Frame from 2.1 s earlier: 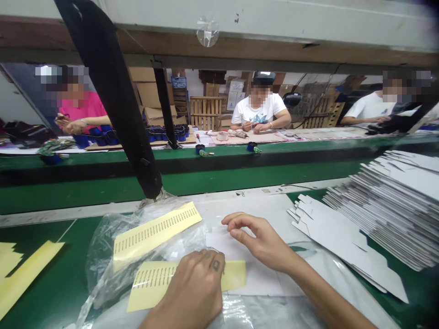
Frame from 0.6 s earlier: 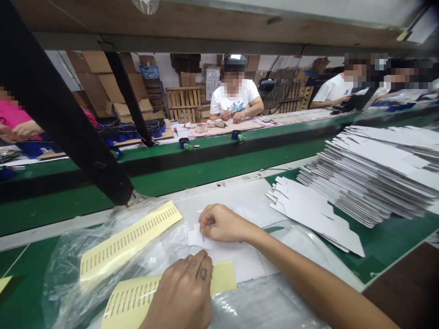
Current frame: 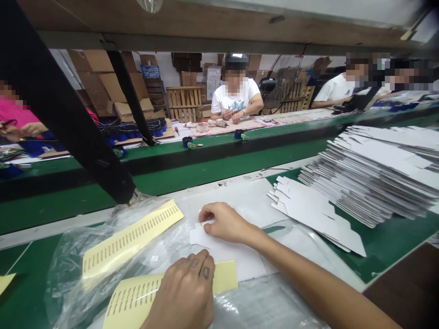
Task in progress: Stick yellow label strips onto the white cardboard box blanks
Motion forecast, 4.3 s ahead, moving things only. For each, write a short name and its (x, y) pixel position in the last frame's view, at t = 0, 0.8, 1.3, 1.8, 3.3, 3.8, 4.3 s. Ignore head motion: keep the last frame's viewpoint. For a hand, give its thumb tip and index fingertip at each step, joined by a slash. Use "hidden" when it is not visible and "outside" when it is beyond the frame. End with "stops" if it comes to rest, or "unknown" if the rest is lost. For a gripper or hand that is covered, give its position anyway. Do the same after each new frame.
white cardboard box blank: (234, 252) (234, 252) (234, 252) (233, 253) (318, 203) (314, 198) (310, 205)
left hand: (194, 276)/(211, 265) (193, 275)/(210, 270) (194, 276)/(209, 276) (195, 278)/(210, 272) unknown
right hand: (209, 227)/(200, 226) (205, 229)/(204, 234) (206, 232)/(203, 238) (205, 227)/(194, 221) (286, 210)/(286, 195) (292, 204)/(287, 195) (279, 199)/(281, 192)

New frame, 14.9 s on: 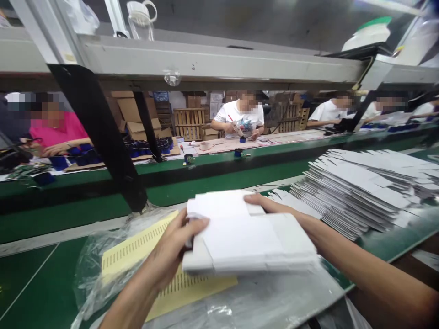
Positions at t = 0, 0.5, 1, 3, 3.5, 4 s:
stack of white box blanks: (247, 236) (226, 218) stops
white cardboard box blank: (246, 228) (224, 212) stops
left hand: (206, 220)/(203, 210) (199, 206)/(189, 202) (210, 265)/(206, 256) outside outside outside
right hand: (240, 201)/(233, 220) (220, 194)/(220, 198) (230, 249)/(226, 258) unknown

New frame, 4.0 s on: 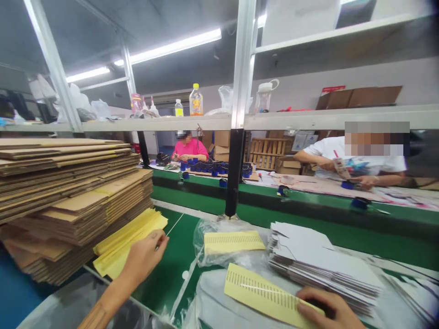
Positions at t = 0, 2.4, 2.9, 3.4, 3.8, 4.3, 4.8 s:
stack of white box blanks: (319, 260) (310, 261) (314, 264) stops

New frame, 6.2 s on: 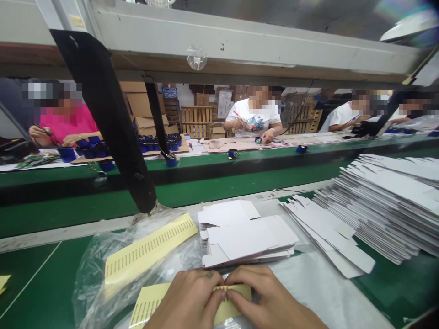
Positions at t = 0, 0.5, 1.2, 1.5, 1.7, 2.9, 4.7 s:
yellow label sheet: (189, 303) (188, 307) (194, 312) (198, 298) (199, 291) (193, 291) hidden
white cardboard box blank: (245, 232) (245, 232) (245, 232) (245, 232) (245, 232) (245, 232) (316, 187)
small label strip: hidden hidden hidden (223, 206) (213, 211) (208, 213) hidden
right hand: (228, 292)/(222, 292) (231, 290)/(223, 288) (245, 302)/(237, 313) (226, 203)/(226, 209) (214, 206)/(216, 211) (210, 210)/(212, 213) (307, 150)/(301, 151)

